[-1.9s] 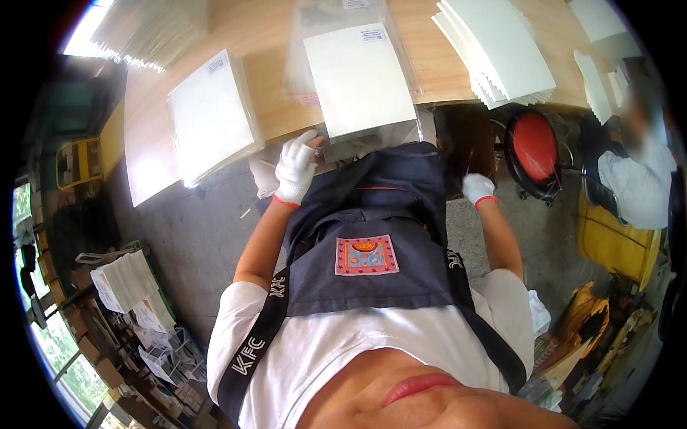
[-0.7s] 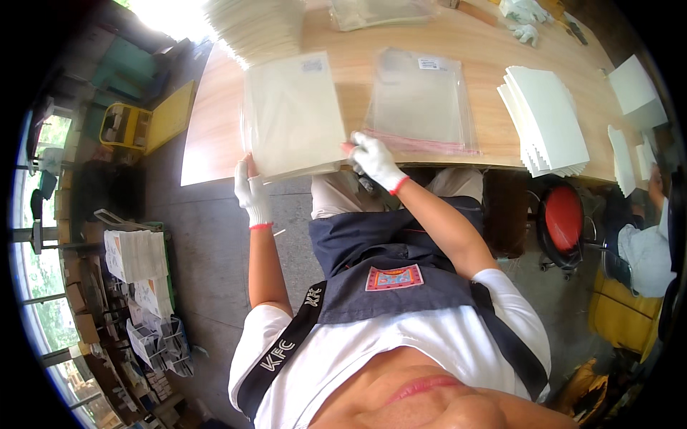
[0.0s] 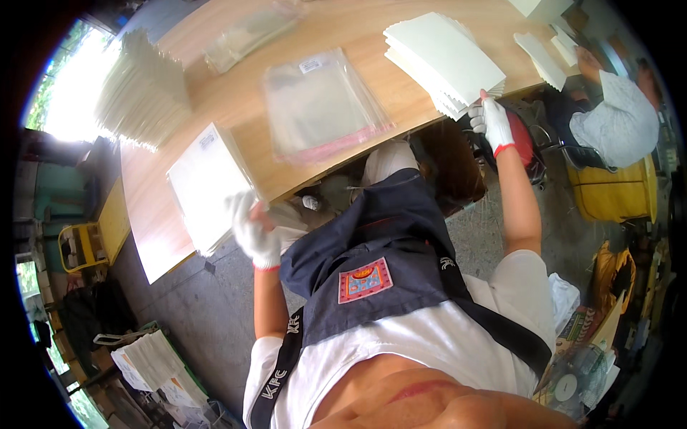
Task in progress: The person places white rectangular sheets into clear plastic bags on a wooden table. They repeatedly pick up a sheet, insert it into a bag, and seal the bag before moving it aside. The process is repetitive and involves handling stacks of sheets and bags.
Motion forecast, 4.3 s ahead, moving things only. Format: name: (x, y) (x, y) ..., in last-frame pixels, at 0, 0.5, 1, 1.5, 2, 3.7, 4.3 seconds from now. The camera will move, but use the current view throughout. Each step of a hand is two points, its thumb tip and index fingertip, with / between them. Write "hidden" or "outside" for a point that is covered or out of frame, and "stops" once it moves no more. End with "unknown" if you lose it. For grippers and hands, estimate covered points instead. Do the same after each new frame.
white rectangular sheet: (449, 58) (455, 76) (382, 181) (374, 149) (360, 144) (328, 132) (327, 135)
clear plastic bag: (320, 107) (320, 107) (320, 107) (312, 100) (313, 104) (329, 133) (327, 136)
left hand: (259, 212)/(258, 200) (325, 154)/(324, 139) (303, 150)/(307, 140) (303, 149)/(308, 137) (318, 165)/(322, 157) (316, 201)/(323, 205) (312, 204)/(318, 208)
right hand: (480, 92)/(474, 102) (487, 111)/(483, 108) (436, 163)/(419, 159) (419, 168)/(412, 166) (407, 159)/(398, 152) (333, 206)/(335, 199) (340, 203)/(336, 196)

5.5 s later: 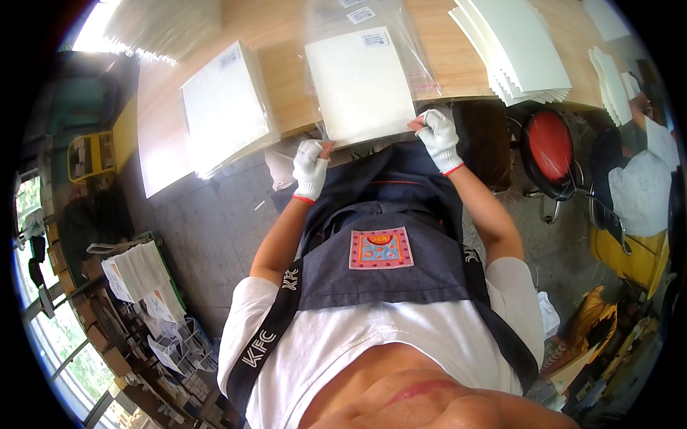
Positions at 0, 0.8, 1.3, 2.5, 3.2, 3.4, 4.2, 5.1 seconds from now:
white rectangular sheet: (360, 86) (233, 89) (224, 105) stops
clear plastic bag: (360, 86) (233, 89) (224, 105) stops
white rectangular sheet: (521, 43) (521, 43) (521, 43) (462, 102) (401, 108) (396, 101) (380, 63) (368, 71)
clear plastic bag: (360, 19) (360, 19) (360, 19) (360, 19) (357, 36) (357, 38) (380, 65) (368, 73)
left hand: (331, 148)/(329, 144) (203, 157)/(202, 144) (203, 185)/(186, 182) (331, 91)/(337, 78) (340, 102)/(328, 83) (340, 94)/(334, 84) (349, 131)/(354, 133) (338, 139)/(342, 143)
right hand: (411, 125)/(418, 124) (305, 112)/(307, 121) (421, 85)/(409, 94) (522, 133)/(510, 120) (442, 141)/(436, 139) (439, 134)/(430, 131) (383, 126)/(376, 109) (460, 121)/(459, 122)

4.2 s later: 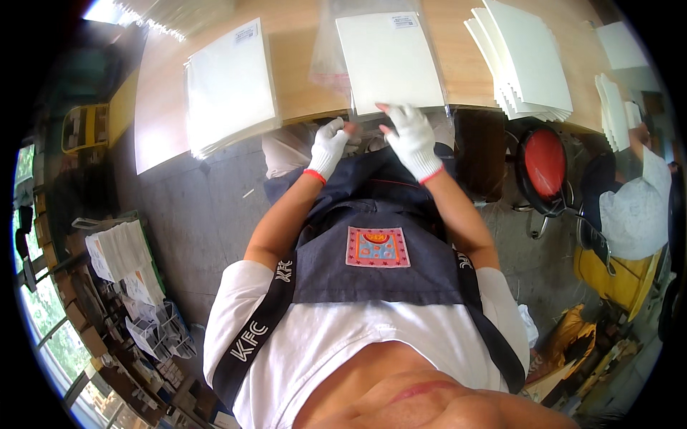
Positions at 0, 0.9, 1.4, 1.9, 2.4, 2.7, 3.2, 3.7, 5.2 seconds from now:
white rectangular sheet: (390, 62) (376, 69) (378, 69) (374, 74) (372, 72) (366, 85) (290, 69) (221, 87) (221, 87)
clear plastic bag: (390, 64) (376, 71) (377, 71) (374, 76) (371, 74) (366, 85) (290, 69) (221, 87) (221, 87)
white rectangular sheet: (530, 55) (530, 55) (530, 55) (530, 55) (530, 55) (530, 55) (530, 55) (530, 55) (404, 123)
left hand: (350, 126)/(354, 129) (338, 133)/(341, 137) (336, 137)/(341, 140) (326, 142)/(325, 140) (337, 140)/(339, 134) (319, 128)/(319, 126) (247, 131)/(241, 114) (189, 158)/(187, 145) (321, 78)/(330, 66)
right hand: (385, 124)/(380, 107) (462, 129)/(461, 129) (353, 144)/(357, 135) (489, 169)/(492, 168) (419, 127)/(418, 122) (420, 114)/(418, 120) (358, 110)/(348, 106) (345, 89)/(337, 101) (454, 148)/(441, 132)

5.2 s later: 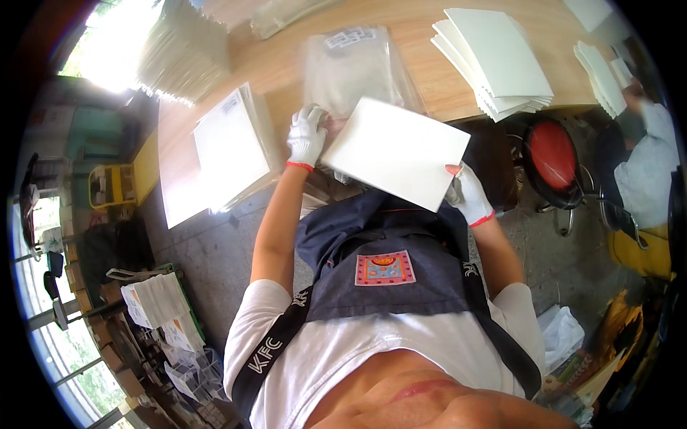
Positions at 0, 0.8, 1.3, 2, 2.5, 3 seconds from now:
white rectangular sheet: (396, 152) (391, 123) (375, 101) (372, 101) (370, 107) (363, 121)
clear plastic bag: (352, 75) (343, 76) (369, 104) (364, 105) (364, 109) (361, 122)
left hand: (319, 125)/(324, 113) (341, 133)/(340, 122) (367, 170)/(373, 171) (348, 171)/(356, 172) (337, 176)/(337, 165) (339, 172)/(339, 167)
right hand: (450, 165)/(437, 153) (435, 154)/(426, 143) (405, 156)/(395, 150) (363, 174)/(365, 169) (485, 199)/(489, 194) (416, 145)/(424, 145)

